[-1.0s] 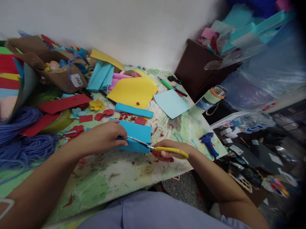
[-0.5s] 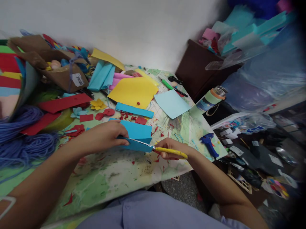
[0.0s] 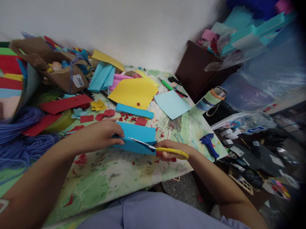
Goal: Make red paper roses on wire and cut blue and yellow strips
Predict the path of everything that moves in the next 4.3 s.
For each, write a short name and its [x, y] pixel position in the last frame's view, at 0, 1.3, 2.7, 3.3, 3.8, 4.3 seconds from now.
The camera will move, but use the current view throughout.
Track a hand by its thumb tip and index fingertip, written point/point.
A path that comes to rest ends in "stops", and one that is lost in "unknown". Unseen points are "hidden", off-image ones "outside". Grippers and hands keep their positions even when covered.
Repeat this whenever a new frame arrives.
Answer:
scissors with yellow and red handles: [157, 149] [156, 147] [153, 146] [149, 145] [150, 144] [146, 141]
bright blue paper sheet: [135, 137] [132, 139] [135, 145] [136, 150] [137, 150] [138, 151]
left hand: [123, 142]/[118, 143] [117, 137]/[113, 136] [119, 136]/[113, 136] [122, 138]/[114, 138] [122, 134]/[112, 136] [125, 133]/[123, 136]
right hand: [162, 156]/[164, 158] [161, 153]/[163, 156] [159, 151]/[159, 153] [152, 152]/[155, 153] [152, 147]/[156, 154] [152, 145]/[152, 150]

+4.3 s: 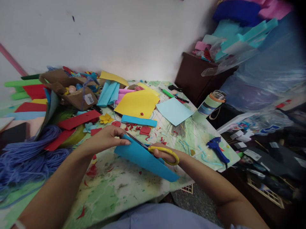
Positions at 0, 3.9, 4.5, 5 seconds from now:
scissors with yellow and red handles: [151, 149] [163, 140] stops
bright blue paper sheet: [143, 159] [78, 121] [129, 154] [128, 152]
right hand: [155, 152]/[157, 157] [139, 126]/[138, 114] [156, 169]/[148, 159] [146, 172]/[146, 171]

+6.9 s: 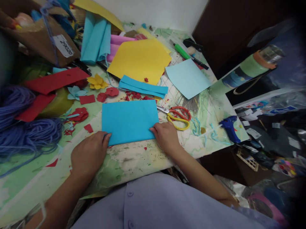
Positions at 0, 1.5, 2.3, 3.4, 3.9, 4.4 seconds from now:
left hand: [109, 135]/[105, 138] [126, 143]/[132, 132] [128, 144]/[132, 132] [128, 145]/[130, 132] [135, 150]/[138, 136] [134, 150]/[138, 138]
right hand: [149, 128]/[155, 131] [151, 130]/[155, 132] [137, 161]/[138, 133] [138, 159]/[138, 136] [146, 139]/[145, 123] [144, 136]/[145, 119]

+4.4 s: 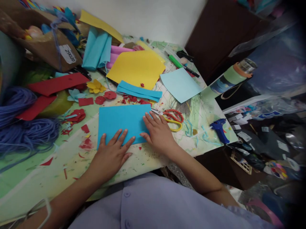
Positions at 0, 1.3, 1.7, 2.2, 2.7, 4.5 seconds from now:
scissors with yellow and red handles: [168, 118] [168, 118] [165, 118] [164, 118] [174, 119] [160, 147]
bright blue paper sheet: [125, 123] [124, 123] [121, 121] [122, 123] [117, 121] [126, 133]
left hand: [129, 150]/[134, 138] [128, 143]/[130, 130] [126, 138]/[127, 126] [124, 139]/[125, 125] [114, 138]/[118, 124] [131, 142]/[125, 144]
right hand: [138, 136]/[140, 120] [156, 132]/[155, 120] [174, 126]/[169, 116] [171, 124]/[169, 116] [175, 128]/[172, 113] [169, 154]/[163, 159]

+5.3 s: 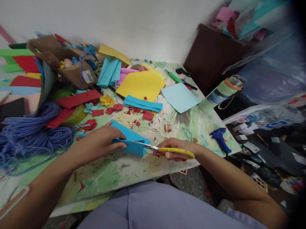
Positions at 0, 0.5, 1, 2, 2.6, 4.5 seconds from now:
scissors with yellow and red handles: [160, 149] [158, 149] [158, 149] [157, 148] [159, 147] [151, 147]
bright blue paper sheet: [130, 139] [133, 147] [133, 147] [134, 149] [130, 146] [138, 151]
left hand: [126, 144]/[124, 141] [127, 145]/[121, 147] [126, 144]/[121, 147] [123, 143]/[118, 146] [115, 139]/[112, 139] [119, 140]/[117, 141]
right hand: [164, 157]/[155, 158] [163, 155]/[163, 160] [162, 156]/[163, 159] [161, 155]/[167, 159] [163, 156]/[166, 157] [155, 153]/[159, 154]

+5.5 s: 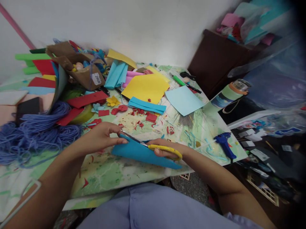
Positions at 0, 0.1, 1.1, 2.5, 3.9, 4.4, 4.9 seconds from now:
scissors with yellow and red handles: [150, 147] [150, 147] [165, 121] [161, 123] [161, 122] [162, 122] hidden
bright blue paper sheet: [142, 155] [142, 155] [134, 140] hidden [47, 100] stops
yellow paper sheet: [146, 88] [146, 88] [146, 88] [146, 88] [147, 87] [142, 67] [166, 94]
blue paper strip: hidden hidden [140, 112] [140, 119] [140, 119] [140, 119] hidden
left hand: [128, 141]/[127, 141] [127, 141]/[125, 142] [119, 120]/[117, 110] unknown
right hand: [153, 152]/[154, 156] [153, 153]/[155, 155] [162, 123]/[165, 115] [163, 124]/[162, 120] [163, 126]/[162, 120] [163, 126]/[162, 120] [166, 122]/[161, 111]

